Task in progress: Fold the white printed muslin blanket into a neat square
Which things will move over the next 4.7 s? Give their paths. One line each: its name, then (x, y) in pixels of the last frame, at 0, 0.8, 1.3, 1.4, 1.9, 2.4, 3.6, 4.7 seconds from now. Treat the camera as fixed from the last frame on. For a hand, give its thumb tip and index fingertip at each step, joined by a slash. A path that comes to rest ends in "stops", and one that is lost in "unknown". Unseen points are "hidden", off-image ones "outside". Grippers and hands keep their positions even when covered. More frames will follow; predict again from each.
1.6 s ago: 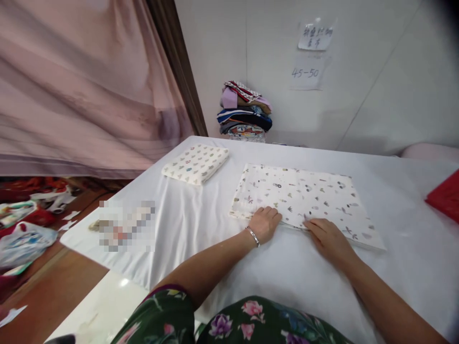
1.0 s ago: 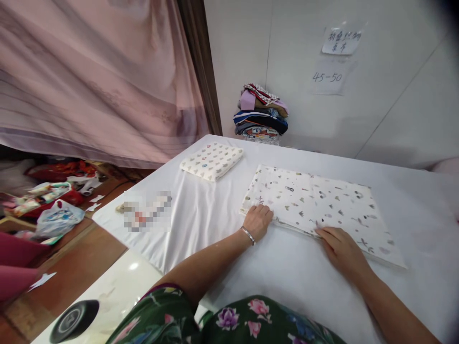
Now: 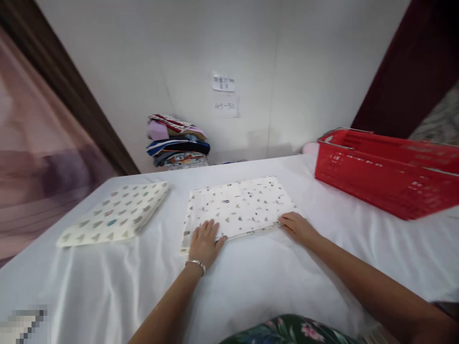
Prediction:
left hand: (223, 238)/(217, 225) (245, 243)/(246, 227) (247, 245)/(247, 230) (243, 237)/(242, 225) (212, 224)/(207, 216) (193, 197)/(192, 197) (196, 199)/(189, 201) (195, 215)/(192, 220)
right hand: (283, 226)/(277, 222) (303, 211)/(307, 218) (300, 218)/(310, 224) (297, 214)/(302, 214) (277, 214)/(275, 207) (267, 194)/(267, 188) (267, 192)/(269, 186) (264, 189)/(265, 184)

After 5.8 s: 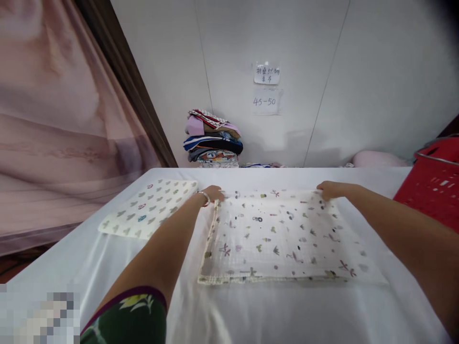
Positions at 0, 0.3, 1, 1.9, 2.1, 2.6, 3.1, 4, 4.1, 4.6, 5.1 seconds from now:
white printed muslin blanket: (278, 236) (281, 204) (279, 262) (279, 274) (279, 274) (279, 274) (279, 274) (280, 276) (280, 276) (314, 277) (332, 266)
right hand: (325, 198)/(318, 197) (350, 166)/(340, 167) (382, 296)/(361, 286) (281, 268)/(277, 241) (287, 265)/(281, 240) (316, 233)/(316, 218) (289, 241)/(287, 222) (269, 265)/(266, 241) (269, 266)/(266, 242) (330, 236)/(305, 220) (363, 246)/(331, 246)

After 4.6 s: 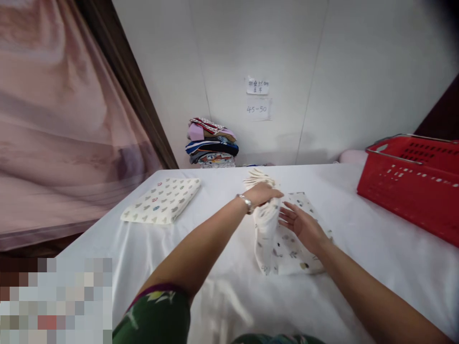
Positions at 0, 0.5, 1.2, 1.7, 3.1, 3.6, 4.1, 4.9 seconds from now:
white printed muslin blanket: (285, 234) (303, 232) (300, 229) (300, 231) (260, 221) (261, 222) (262, 224) (262, 226)
left hand: (285, 194)/(275, 199) (305, 224)/(304, 222) (298, 251)/(297, 239) (277, 234)/(270, 225) (246, 244)/(248, 245) (240, 241)/(243, 243) (227, 252)/(230, 252) (227, 263)/(226, 257)
right hand: (297, 206)/(283, 201) (324, 216)/(304, 220) (317, 219)/(320, 208) (322, 233)/(324, 218) (305, 231)/(296, 229) (302, 228)/(295, 229) (308, 239)/(300, 235) (307, 244)/(300, 235)

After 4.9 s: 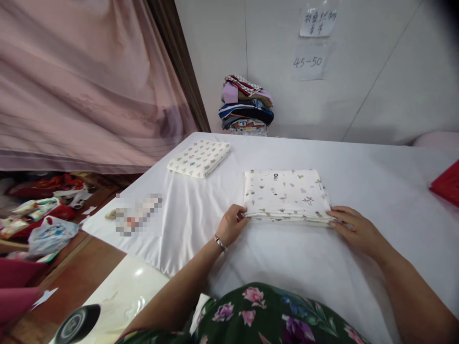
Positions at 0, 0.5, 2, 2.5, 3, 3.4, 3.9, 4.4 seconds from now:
left hand: (246, 218)/(246, 214) (241, 218)/(243, 215) (267, 215)/(270, 216) (267, 215)/(269, 216) (266, 219)/(266, 216) (265, 217)/(266, 216) (258, 210)/(256, 215) (262, 205)/(258, 192)
right hand: (333, 224)/(326, 214) (336, 221)/(330, 215) (336, 219)/(333, 218) (337, 219)/(330, 215) (345, 211)/(338, 210) (332, 209)/(338, 219) (329, 215)/(333, 217) (311, 197)/(313, 183)

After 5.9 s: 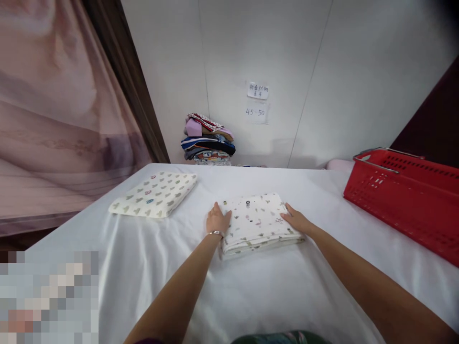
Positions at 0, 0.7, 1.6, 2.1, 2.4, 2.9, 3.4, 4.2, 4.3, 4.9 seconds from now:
white printed muslin blanket: (258, 224) (248, 229) stops
left hand: (229, 211)/(217, 203) (214, 225)/(210, 221) (283, 225)/(278, 227) (274, 221)/(274, 227) (274, 222)/(273, 226) (274, 223)/(274, 226) (279, 222)/(275, 228) (276, 224)/(276, 227) (276, 224)/(276, 227) (281, 219)/(276, 226)
right hand: (282, 214)/(285, 204) (288, 232)/(285, 229) (284, 226)/(284, 228) (283, 226)/(284, 228) (286, 226)/(285, 223) (284, 224)/(281, 227) (283, 225)/(281, 228) stops

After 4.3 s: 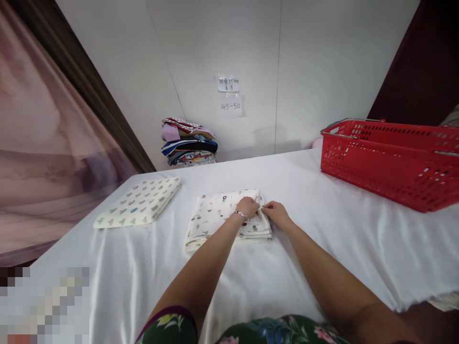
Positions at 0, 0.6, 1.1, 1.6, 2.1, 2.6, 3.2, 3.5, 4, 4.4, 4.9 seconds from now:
right hand: (262, 210)/(264, 211) (260, 210)/(261, 211) (265, 205)/(266, 208) (263, 208)/(262, 212) (263, 206)/(262, 210) (264, 206)/(265, 207) (263, 206)/(262, 209) (260, 207)/(261, 210) (267, 203)/(264, 202) (261, 195)/(257, 195) (255, 190)/(256, 192)

